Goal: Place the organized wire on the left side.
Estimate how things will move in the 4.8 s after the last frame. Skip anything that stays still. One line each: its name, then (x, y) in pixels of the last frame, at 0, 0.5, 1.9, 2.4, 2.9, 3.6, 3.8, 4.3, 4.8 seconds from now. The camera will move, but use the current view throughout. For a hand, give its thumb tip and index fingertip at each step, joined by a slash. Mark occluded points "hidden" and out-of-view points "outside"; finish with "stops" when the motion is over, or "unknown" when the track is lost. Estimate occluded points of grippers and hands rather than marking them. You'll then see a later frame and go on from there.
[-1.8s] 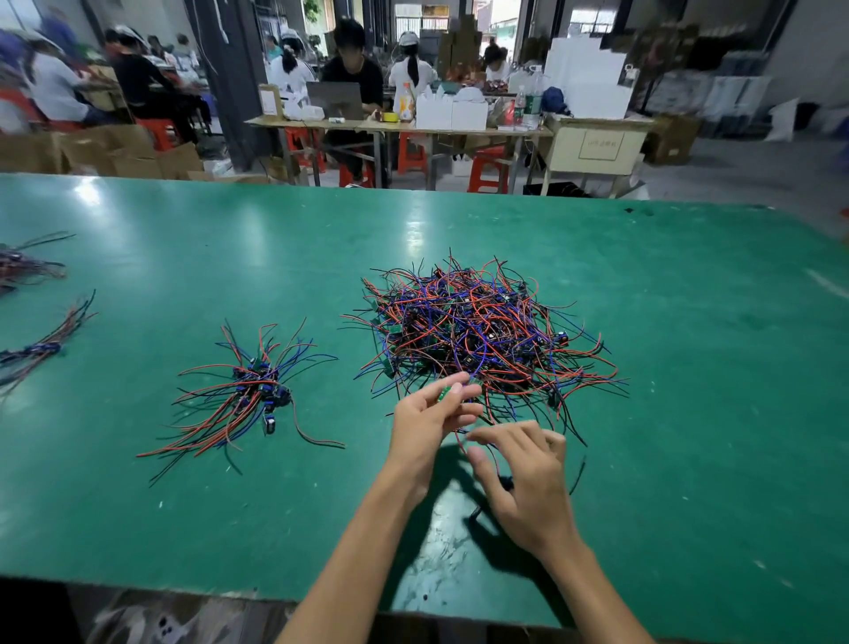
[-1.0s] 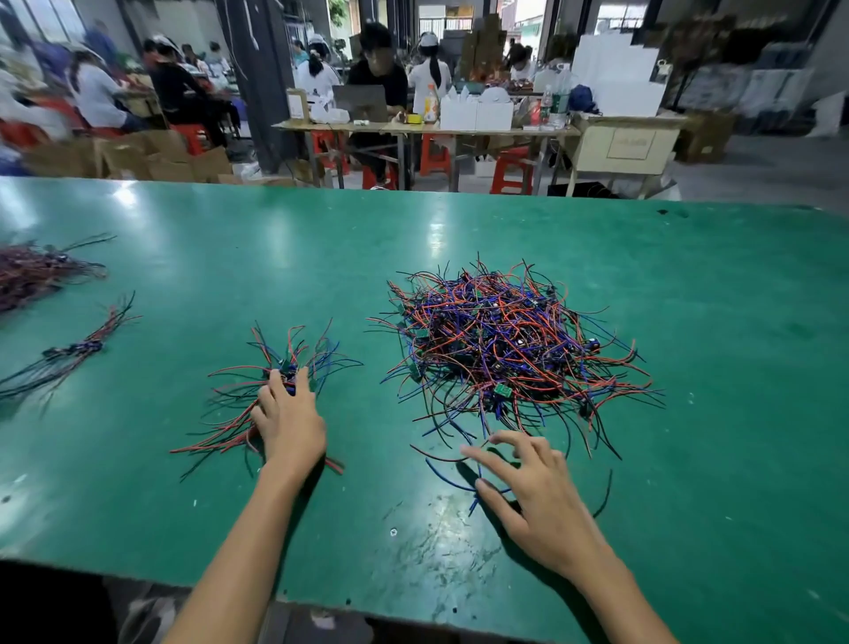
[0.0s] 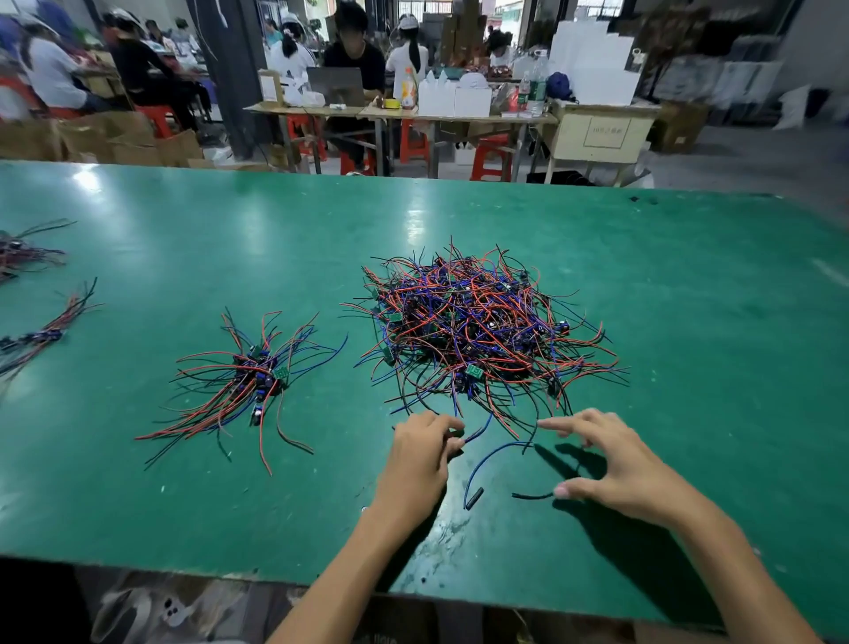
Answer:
small circuit board with red, blue and black wires: (484, 425) (476, 444) (395, 395) (381, 391) (383, 389) (375, 393) (364, 391) (383, 391) (348, 420)
thin curved black wire piece: (533, 497) (499, 450) (545, 429) (523, 442) (541, 412) hidden hidden hidden hidden
left hand: (457, 433)/(460, 424) (478, 448)/(481, 405) (412, 391)/(396, 389) (381, 390)/(382, 388) (391, 389)/(401, 384) (384, 388)/(382, 389) (374, 385)/(374, 394) (387, 365)/(410, 390) (339, 385)/(362, 398)
right hand: (550, 492)/(537, 427) (490, 453)/(493, 437) (535, 417)/(537, 414) (525, 428)/(522, 439) (539, 424)/(516, 420) (419, 405)/(425, 411) (445, 407)/(444, 419) (397, 410)/(399, 410) (452, 418)/(427, 397)

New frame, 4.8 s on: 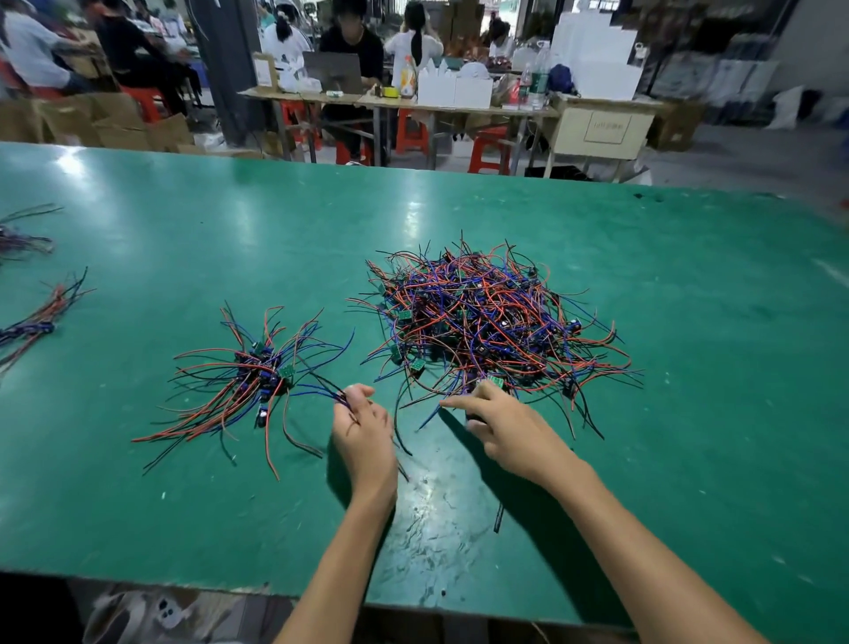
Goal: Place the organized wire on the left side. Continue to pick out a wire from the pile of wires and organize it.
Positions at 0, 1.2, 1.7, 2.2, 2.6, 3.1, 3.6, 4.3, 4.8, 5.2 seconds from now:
small circuit board with red, blue and black wires: (362, 422) (386, 420) (384, 420) (386, 419) (391, 419) (410, 410) (274, 369) hidden hidden hidden
small circuit board with red, blue and black wires: hidden hidden hidden (484, 395) (505, 396) (531, 398) (533, 398) (513, 355) (486, 352) (492, 382)
short black sleeve tube: (499, 518) (467, 466) hidden hidden hidden hidden hidden hidden hidden hidden
left hand: (352, 385)/(375, 398) (412, 414)/(390, 419) (409, 414)/(386, 418) (410, 414)/(389, 419) (416, 411)/(396, 417) (429, 391)/(421, 412) (299, 364)/(277, 358) (507, 363)/(504, 346) (460, 326)/(476, 328) (476, 380)/(484, 371)
right hand: (467, 420)/(441, 398) (462, 453)/(474, 462) (441, 422)/(434, 410) (467, 388)/(467, 396) (532, 366)/(520, 371) (583, 339)/(569, 331) (565, 362)/(563, 348) (586, 312)/(573, 295) (500, 357)/(492, 347) (499, 351)/(514, 335)

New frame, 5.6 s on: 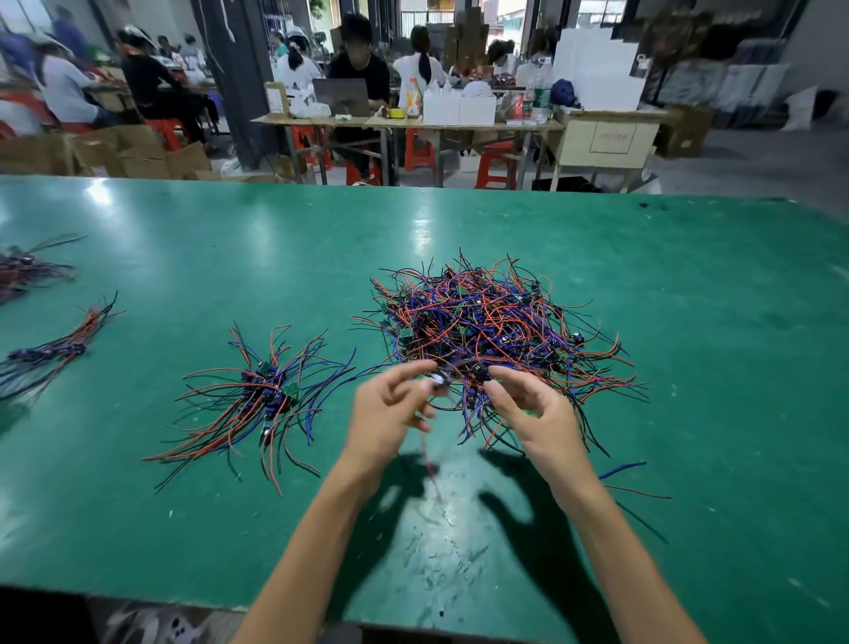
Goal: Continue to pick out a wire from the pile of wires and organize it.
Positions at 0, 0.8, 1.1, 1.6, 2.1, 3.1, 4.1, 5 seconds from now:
small circuit board with red, blue and black wires: (436, 381) (265, 382) hidden hidden hidden hidden hidden hidden
small circuit board with red, blue and black wires: hidden (535, 460) (494, 438) (487, 401) (270, 381) (269, 384) hidden hidden
small circuit board with red, blue and black wires: hidden hidden hidden hidden (525, 454) (536, 399) (487, 401) (492, 405)
left hand: (428, 385)/(435, 368) (366, 400)/(374, 384) (510, 450)/(517, 424) (463, 411)/(473, 376) (283, 397)/(278, 364) (493, 409)/(489, 414) (467, 410)/(487, 381) (473, 416)/(480, 416)
right hand: (489, 387)/(488, 372) (570, 487)/(569, 483) (537, 430)/(530, 432) (534, 407)/(524, 396) (498, 452)/(506, 430) (581, 389)/(565, 391) (510, 414)/(508, 417) (519, 408)/(496, 407)

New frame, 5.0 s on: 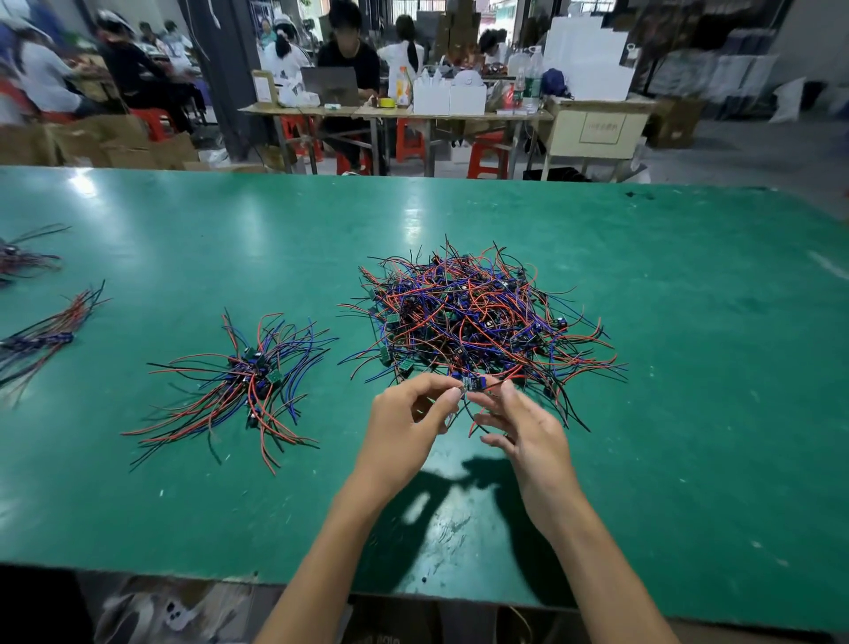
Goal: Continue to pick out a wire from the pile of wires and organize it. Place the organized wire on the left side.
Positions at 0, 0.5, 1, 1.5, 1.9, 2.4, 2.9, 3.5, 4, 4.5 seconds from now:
small circuit board with red, blue and black wires: (474, 382) (488, 403) (484, 419) (492, 419) (485, 429) (441, 347) (445, 366) (477, 360) (470, 379) (481, 388)
left hand: (455, 392)/(462, 393) (469, 425)/(473, 429) (484, 406)/(497, 419) (494, 414)/(507, 427) (492, 416)/(506, 431) (430, 336)/(443, 328) (432, 366)/(438, 350) (412, 375)/(415, 360) (393, 366)/(378, 344) (475, 390)/(499, 394)
right hand: (499, 385)/(477, 385) (502, 387)/(498, 381) (493, 398)/(487, 392) (506, 377)/(489, 369) (527, 348)/(503, 342) (442, 416)/(436, 413) (492, 371)/(474, 376) (515, 343)/(507, 347) (497, 348)/(484, 340) (487, 359)/(475, 369)

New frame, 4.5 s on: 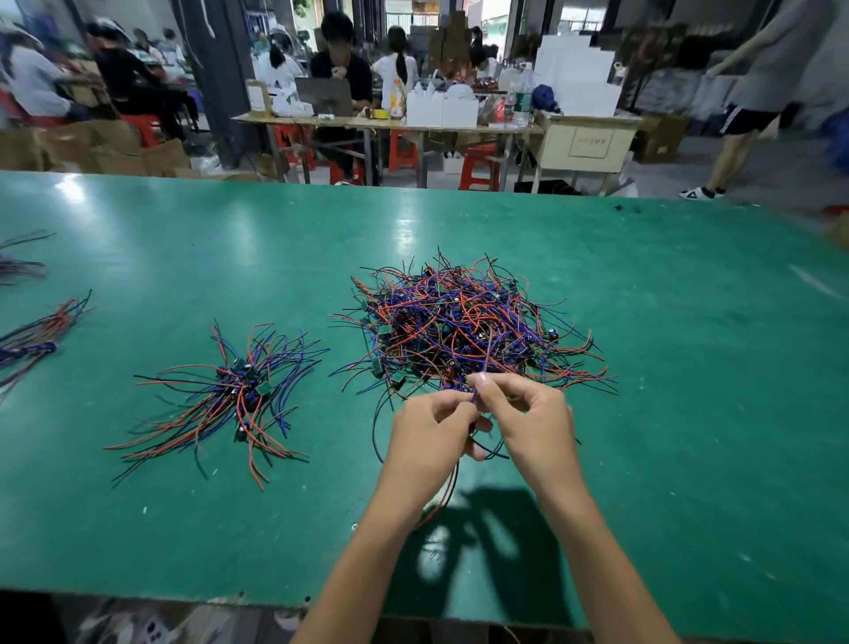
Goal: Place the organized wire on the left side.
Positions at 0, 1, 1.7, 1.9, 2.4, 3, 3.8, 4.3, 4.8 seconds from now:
small circuit board with red, blue and black wires: (474, 402) (484, 448) (496, 409) (493, 408) (490, 392) (662, 354) (658, 372) (655, 384) (655, 384)
small circuit board with red, blue and black wires: hidden hidden hidden hidden hidden hidden (555, 338) (567, 354) (519, 385)
left hand: (467, 405)/(491, 409) (491, 440)/(498, 468) (471, 421)/(481, 431) (460, 413)/(469, 426) (455, 397)/(461, 401) (422, 422)/(431, 415) (380, 417)/(383, 406) (376, 422)/(380, 406) (515, 403)/(513, 391)
right hand: (479, 373)/(468, 384) (507, 370)/(488, 366) (515, 365)/(493, 366) (518, 372)/(497, 370) (525, 362)/(512, 379) (633, 302)/(619, 312) (559, 310)/(565, 329) (558, 332)/(569, 322) (549, 345)/(551, 321)

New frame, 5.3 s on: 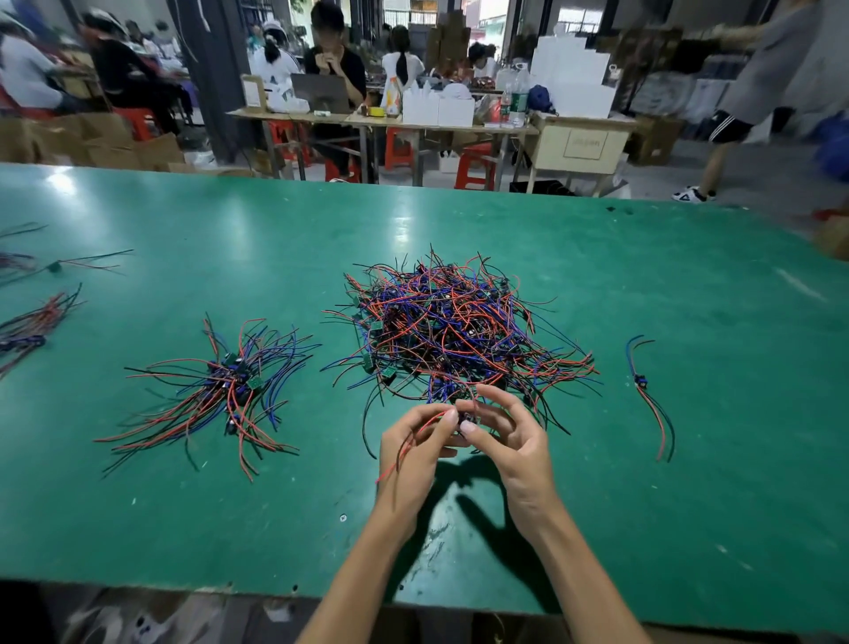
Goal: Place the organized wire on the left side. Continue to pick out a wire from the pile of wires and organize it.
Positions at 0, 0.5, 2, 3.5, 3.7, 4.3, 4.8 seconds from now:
small circuit board with red, blue and black wires: (463, 417) (463, 432) (239, 393) stops
small circuit board with red, blue and black wires: hidden hidden (479, 397) (452, 421) (450, 424) (453, 422) (458, 421)
left hand: (455, 415)/(457, 410) (450, 429)/(445, 425) (371, 452)/(354, 393) (467, 441)/(466, 404) (462, 440)/(472, 410) (446, 436)/(473, 419) (449, 414)/(452, 432)
right hand: (462, 424)/(477, 390) (479, 427)/(497, 403) (480, 401)/(477, 406) (484, 413)/(476, 412) (476, 414)/(464, 423) (478, 413)/(473, 413) (487, 397)/(479, 403)

